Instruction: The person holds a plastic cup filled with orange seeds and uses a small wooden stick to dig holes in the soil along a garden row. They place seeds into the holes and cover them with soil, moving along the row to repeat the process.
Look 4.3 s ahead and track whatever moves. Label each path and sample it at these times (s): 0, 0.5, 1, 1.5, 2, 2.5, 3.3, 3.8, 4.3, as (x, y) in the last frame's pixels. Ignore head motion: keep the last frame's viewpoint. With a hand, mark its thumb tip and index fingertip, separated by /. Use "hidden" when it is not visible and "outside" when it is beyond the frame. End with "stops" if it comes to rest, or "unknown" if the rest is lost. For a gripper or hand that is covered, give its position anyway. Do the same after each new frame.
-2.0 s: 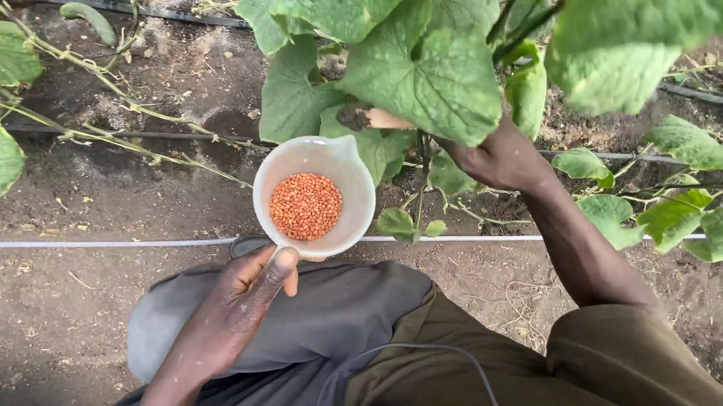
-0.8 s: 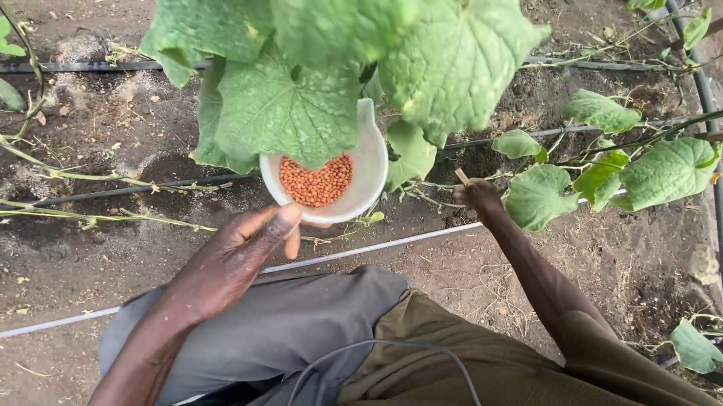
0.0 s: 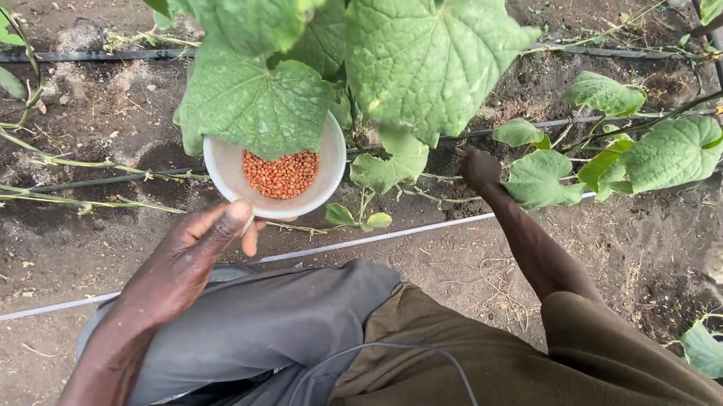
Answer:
translucent plastic cup of orange seeds: (277, 169) (267, 178) (261, 177) (267, 190) (286, 230) (314, 257) (284, 283) (279, 282) (277, 266)
small wooden stick: (461, 152) (459, 155) (458, 158) (456, 160) (440, 180) hidden hidden hidden hidden
left hand: (238, 209)/(248, 260) (231, 221)/(240, 269) (230, 219)/(236, 268) (235, 225)/(241, 274) (245, 253)/(229, 301) (267, 281)/(269, 319) (279, 308)/(263, 341) (266, 294)/(236, 337) (245, 277)/(217, 325)
right hand: (462, 148)/(463, 163) (456, 154)/(456, 171) (454, 152)/(454, 160) (460, 161)/(454, 172) (441, 185)/(434, 186) (441, 180)/(446, 185) (305, 281)/(298, 289) (337, 257)/(339, 256) (457, 149)/(452, 142)

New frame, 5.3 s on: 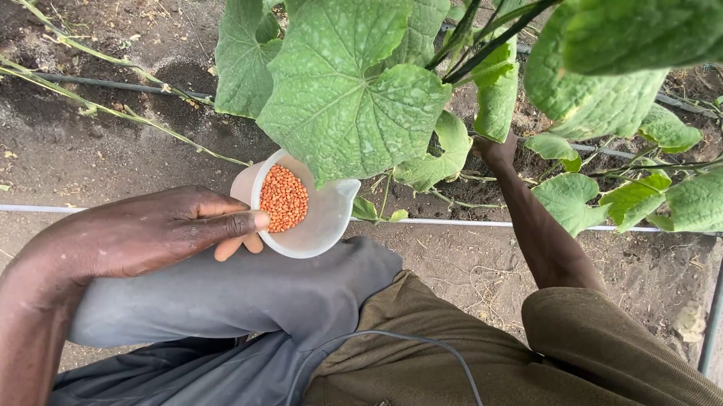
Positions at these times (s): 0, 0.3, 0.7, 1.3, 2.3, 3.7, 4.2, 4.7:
translucent plastic cup of orange seeds: (296, 206) (294, 206) (297, 208) (279, 202) (262, 178) (222, 140) (226, 158) (219, 159)
small wooden stick: hidden hidden hidden hidden hidden (450, 191) (408, 192) (435, 140)
left hand: (259, 219)/(230, 265) (259, 218)/(223, 263) (262, 218)/(230, 267) (240, 216)/(211, 264) (230, 197)/(186, 247) (205, 167)/(203, 221) (211, 163)/(216, 227) (203, 165)/(212, 230)
right hand: (481, 131)/(485, 127) (483, 134)/(488, 130) (456, 212)/(463, 213) (495, 190)/(493, 193) (476, 154)/(481, 178) (460, 194)/(456, 203) (417, 190)/(413, 209) (442, 139)/(436, 154)

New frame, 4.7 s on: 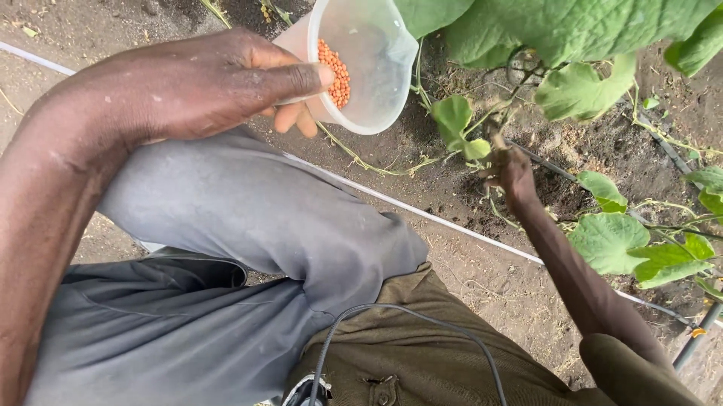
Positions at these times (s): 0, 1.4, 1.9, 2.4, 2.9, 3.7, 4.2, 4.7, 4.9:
translucent plastic cup of orange seeds: (352, 65) (341, 67) (336, 65) (338, 58) (346, 84) (340, 109) (324, 99) (336, 100) (345, 101)
left hand: (338, 64)/(306, 144) (326, 80)/(282, 135) (323, 78)/(273, 132) (325, 66)/(283, 130) (323, 100)/(281, 151) (315, 131)/(262, 164) (305, 125)/(259, 154) (314, 116)/(251, 141) (318, 116)/(273, 157)
right hand: (508, 143)/(492, 156) (449, 134)/(459, 135) (441, 129)/(429, 107) (428, 153)/(431, 142) (418, 177)/(425, 179) (363, 139)/(369, 143) (358, 124)/(347, 136) (463, 197)/(464, 198) (458, 167)/(459, 170)

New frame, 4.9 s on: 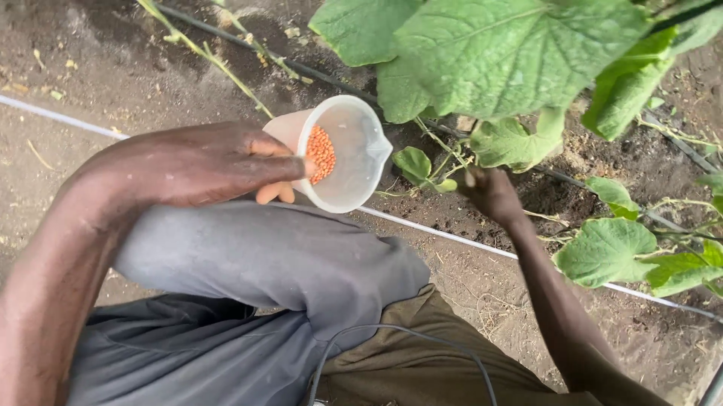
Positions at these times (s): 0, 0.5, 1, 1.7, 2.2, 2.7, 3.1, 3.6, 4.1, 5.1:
translucent plastic cup of orange seeds: (333, 153) (332, 161) (333, 163) (337, 162) (337, 163) (321, 157) (314, 159) (319, 150) (318, 144) (232, 67)
left hand: (309, 169)/(272, 209) (299, 175)/(257, 217) (300, 179)/(256, 217) (302, 177)/(260, 218) (309, 174)/(265, 216) (303, 173)/(260, 212) (296, 174)/(241, 208) (303, 168)/(247, 202) (304, 166)/(251, 202) (214, 102)/(223, 176)
right hand: (461, 188)/(462, 191) (438, 153)/(433, 154) (435, 153)/(434, 150) (445, 160)/(442, 159) (441, 201)/(453, 202) (407, 150)/(402, 155) (422, 187)/(416, 184) (424, 161)/(425, 171) (435, 159)/(428, 163) (404, 150)/(402, 158)

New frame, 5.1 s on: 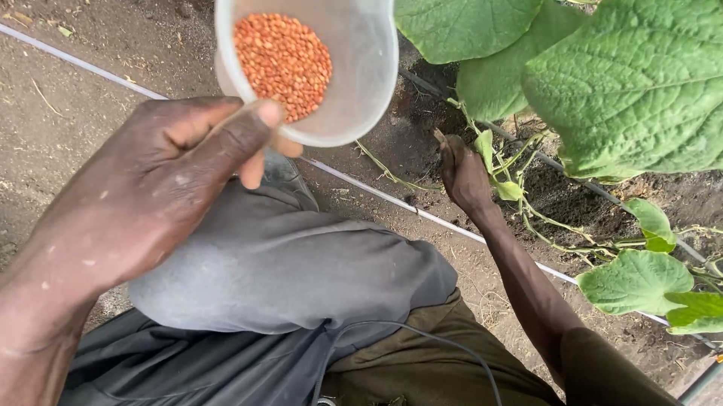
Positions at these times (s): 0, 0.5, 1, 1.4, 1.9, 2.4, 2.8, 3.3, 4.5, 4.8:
translucent plastic cup of orange seeds: (306, 62) (228, 62) (235, 47) (154, 28) (98, 33) (126, 46) (133, 41) (124, 30) outside outside
small wooden stick: (441, 138) (421, 113) (421, 109) (419, 108) (423, 111) (390, 110) (377, 75) (363, 82) hidden hidden
left hand: (280, 107)/(277, 192) (205, 136)/(190, 212) (210, 115)/(193, 194) (132, 101)/(141, 196) (76, 96)/(125, 195) (106, 106)/(132, 199) (116, 98)/(151, 192) (100, 85)/(180, 158) (32, 51)/(78, 160) (49, 52)/(98, 160)
right hand: (446, 146)/(440, 152) (411, 134)/(426, 152) (417, 118)/(421, 144) (425, 109)/(424, 130) (425, 116)/(428, 132) (395, 112)/(399, 129) (386, 77)/(391, 97) (367, 88)/(370, 99) (308, 65)/(316, 83) (317, 78)/(321, 89)

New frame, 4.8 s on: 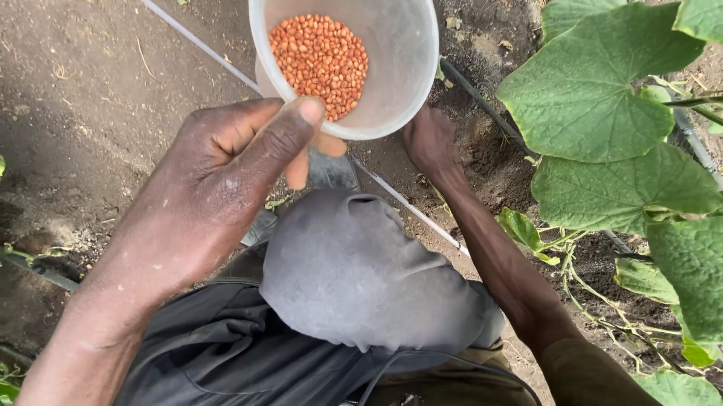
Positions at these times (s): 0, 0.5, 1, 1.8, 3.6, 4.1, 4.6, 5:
translucent plastic cup of orange seeds: (342, 56) (317, 54) (326, 116) (335, 128) (312, 107) (318, 105) (324, 104) (314, 106)
small wooden stick: hidden (377, 157) (365, 170) stops
left hand: (312, 102)/(297, 195) (283, 104)/(250, 180) (307, 155)/(304, 165) (329, 156)/(302, 199) (304, 130)/(279, 180) (302, 129)/(285, 182) (304, 132)/(280, 181) (297, 134)/(281, 186)
right hand: (412, 107)/(411, 118) (383, 165)/(379, 170) (396, 144)/(399, 142) (337, 161)/(333, 168) (480, 139)/(483, 139) (479, 165)/(483, 179) (390, 196)/(395, 206) (363, 178)/(371, 177)

